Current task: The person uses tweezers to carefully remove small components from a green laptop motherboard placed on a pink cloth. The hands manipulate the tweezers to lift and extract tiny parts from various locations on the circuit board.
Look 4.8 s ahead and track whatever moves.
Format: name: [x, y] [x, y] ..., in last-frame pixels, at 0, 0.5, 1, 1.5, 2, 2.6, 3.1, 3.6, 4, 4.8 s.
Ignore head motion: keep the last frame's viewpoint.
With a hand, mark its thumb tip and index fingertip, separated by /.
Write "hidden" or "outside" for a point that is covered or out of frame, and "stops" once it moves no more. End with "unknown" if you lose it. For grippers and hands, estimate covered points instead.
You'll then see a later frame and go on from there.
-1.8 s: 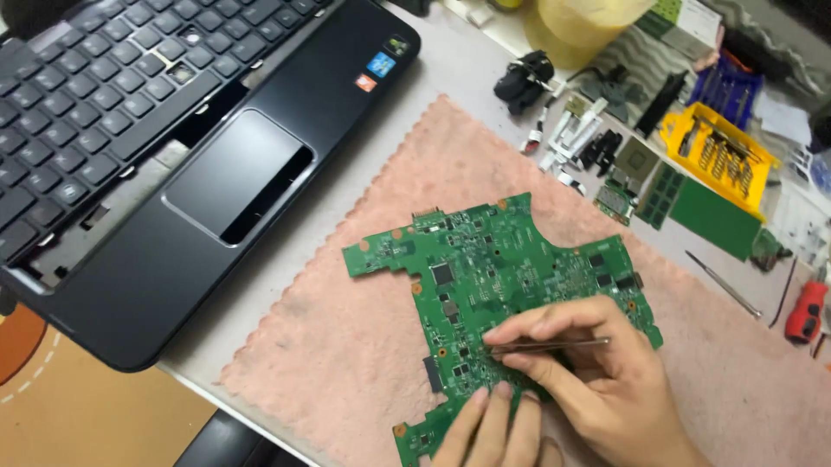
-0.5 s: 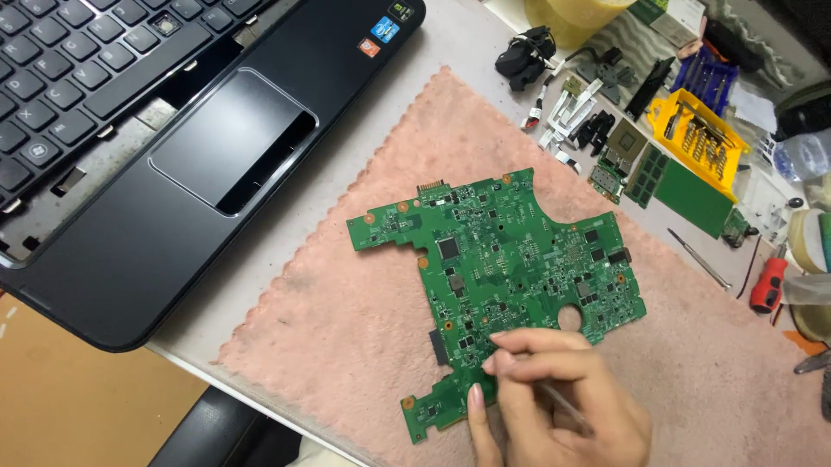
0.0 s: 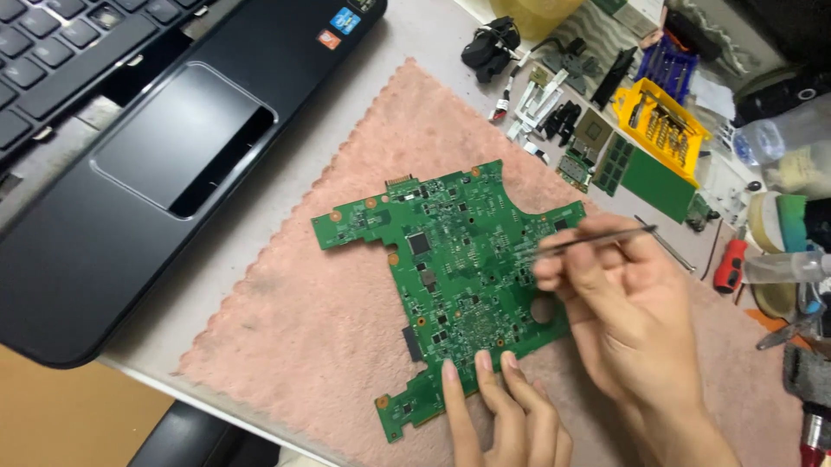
metal tweezers: [588, 241] [557, 251] [536, 289] [494, 320] [498, 316] [513, 306] [508, 310] [505, 307] [512, 301] [568, 295]
left hand: [534, 386]/[532, 388] [528, 374]/[526, 391] [535, 371]/[537, 376] [526, 379]/[534, 365] [531, 386]/[530, 380] [534, 389]/[530, 391] [532, 387]/[530, 391] [523, 383]/[529, 391] [524, 387]/[529, 389] [517, 401]/[520, 385]
right hand: [577, 258]/[581, 231] [555, 268]/[563, 248] [504, 311]/[536, 291] [470, 331]/[478, 323] [478, 324]/[485, 318] [487, 315]/[496, 310] [486, 317]/[492, 314] [484, 315]/[490, 311] [486, 310]/[500, 307] [540, 311]/[566, 303]

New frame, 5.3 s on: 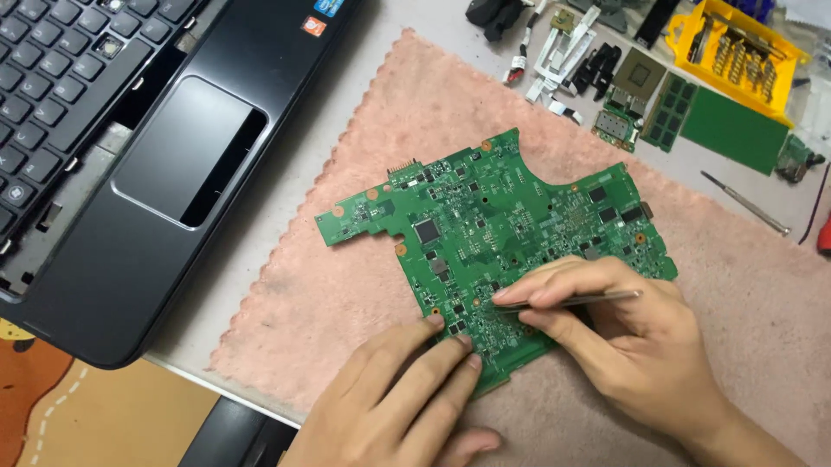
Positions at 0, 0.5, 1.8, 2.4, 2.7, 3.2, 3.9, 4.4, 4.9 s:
metal tweezers: [569, 301] [574, 298] [560, 362] [559, 367] [576, 358] [573, 286] [567, 291] stops
left hand: [504, 445]/[474, 362] [506, 433]/[475, 359] [491, 413]/[470, 353] [487, 408]/[470, 355] stops
right hand: [531, 312]/[540, 307] [532, 315]/[559, 304] [510, 338]/[549, 349] [512, 343]/[538, 354] [521, 334]/[551, 343] [533, 301]/[568, 279] [531, 296]/[571, 289] [531, 297]/[571, 290] [530, 292]/[564, 287]

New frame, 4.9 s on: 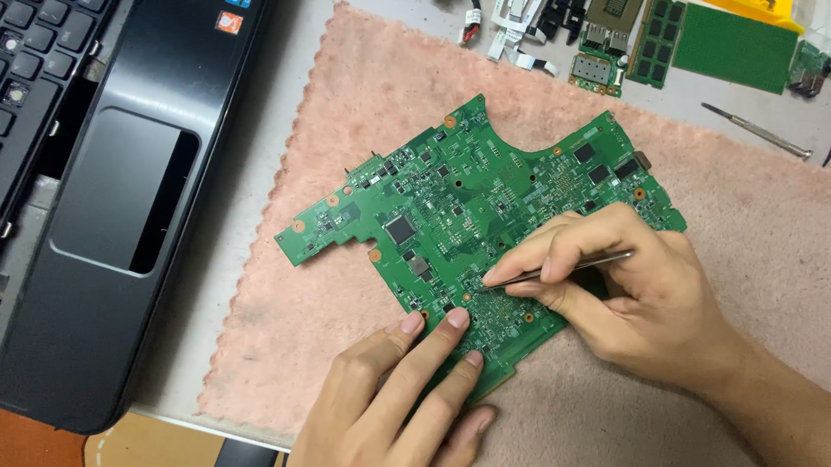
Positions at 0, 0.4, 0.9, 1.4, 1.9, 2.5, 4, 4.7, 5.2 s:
metal tweezers: [556, 271] [564, 271] [570, 269] [566, 274] [566, 272] [569, 271] stops

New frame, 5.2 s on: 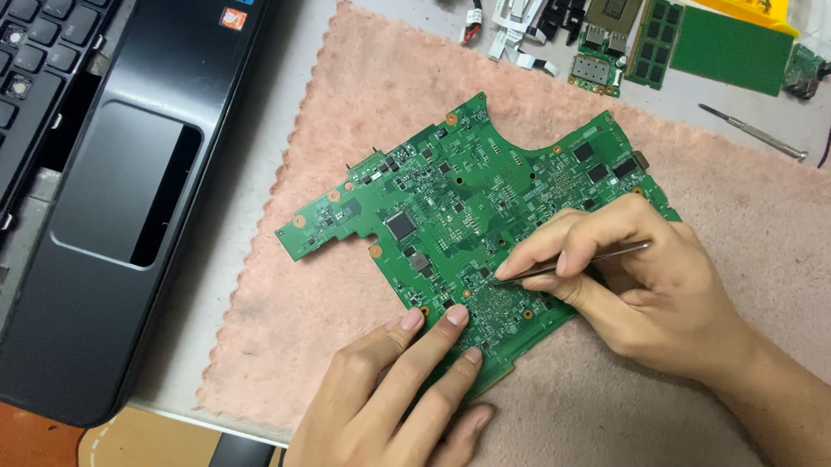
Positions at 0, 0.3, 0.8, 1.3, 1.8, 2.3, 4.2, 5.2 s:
metal tweezers: [573, 263] [576, 262] [574, 263] [575, 263] [582, 262] [584, 260] [585, 252] [595, 267]
left hand: [492, 408]/[471, 353] [493, 407]/[471, 352] [493, 407]/[472, 354] [492, 407]/[470, 353] [492, 408]/[470, 354] [492, 408]/[471, 354] [723, 441]/[701, 395] [677, 235]/[670, 224]

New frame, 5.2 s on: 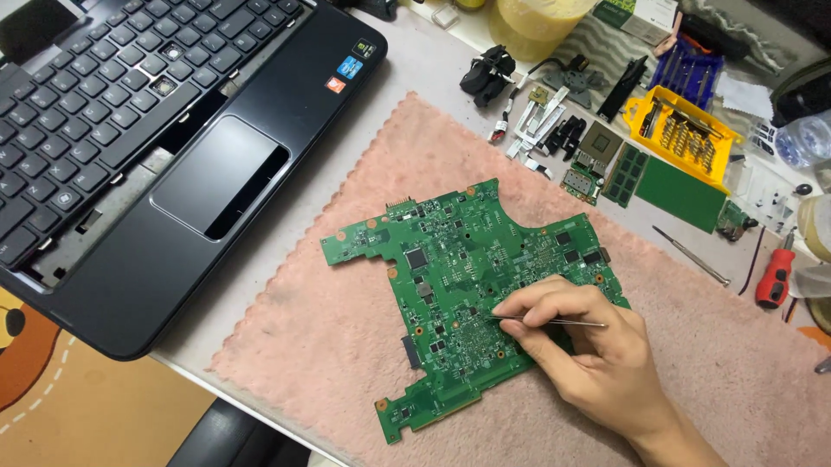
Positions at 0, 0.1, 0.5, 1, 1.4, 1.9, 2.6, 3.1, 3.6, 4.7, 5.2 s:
metal tweezers: [551, 320] [548, 321] [545, 319] [546, 317] [545, 315] [530, 319] [512, 328] [512, 336] [513, 339] [618, 274] [606, 273]
left hand: [627, 332]/[623, 322] [638, 336]/[633, 327] [697, 342]/[692, 335] [603, 403]/[600, 389] [536, 420]/[541, 399] [535, 414]/[543, 391] [525, 415]/[531, 374] [525, 419]/[530, 378] [517, 415]/[526, 376] [529, 412]/[540, 401] [512, 384]/[517, 369]
right hand: [512, 327]/[531, 322] [510, 326]/[530, 323] [508, 324]/[525, 324] [509, 322]/[530, 320] [502, 320]/[524, 320] [492, 318]/[509, 317] [472, 324]/[490, 324] [466, 330]/[487, 330] [467, 328]/[488, 333] [592, 268]/[623, 268] [572, 275]/[606, 270]

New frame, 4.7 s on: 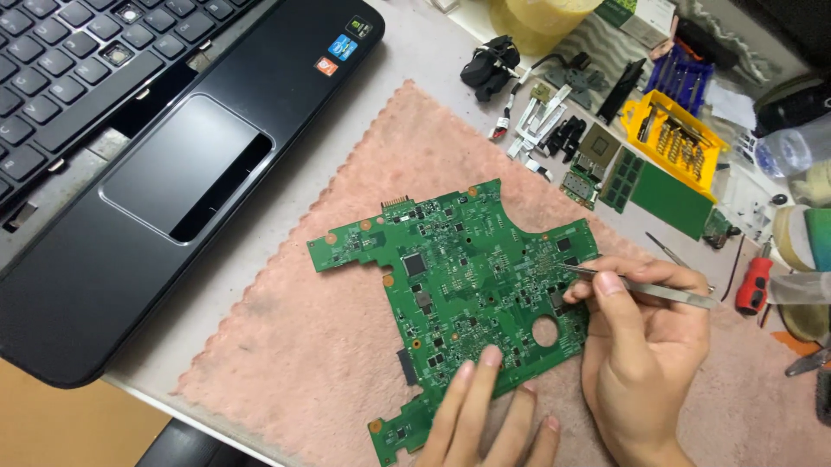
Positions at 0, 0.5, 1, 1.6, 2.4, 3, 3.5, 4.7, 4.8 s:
metal tweezers: [636, 285] [627, 285] [517, 367] [510, 348] [489, 350] [490, 351] [491, 350] [502, 344] [503, 343]
left hand: [543, 426]/[557, 416] [533, 401]/[538, 385] [494, 415]/[497, 348] [506, 417]/[514, 362] [517, 432]/[531, 381] [516, 432]/[531, 380] [516, 434]/[533, 383] [513, 432]/[529, 378] [512, 430]/[528, 378]
right hand: [608, 278]/[641, 279] [590, 286]/[627, 282] [479, 348]/[485, 354] [477, 348]/[493, 336] [474, 359]/[492, 352] [476, 362]/[491, 352] [477, 360]/[492, 350] [487, 349]/[504, 342] [490, 350]/[503, 342]

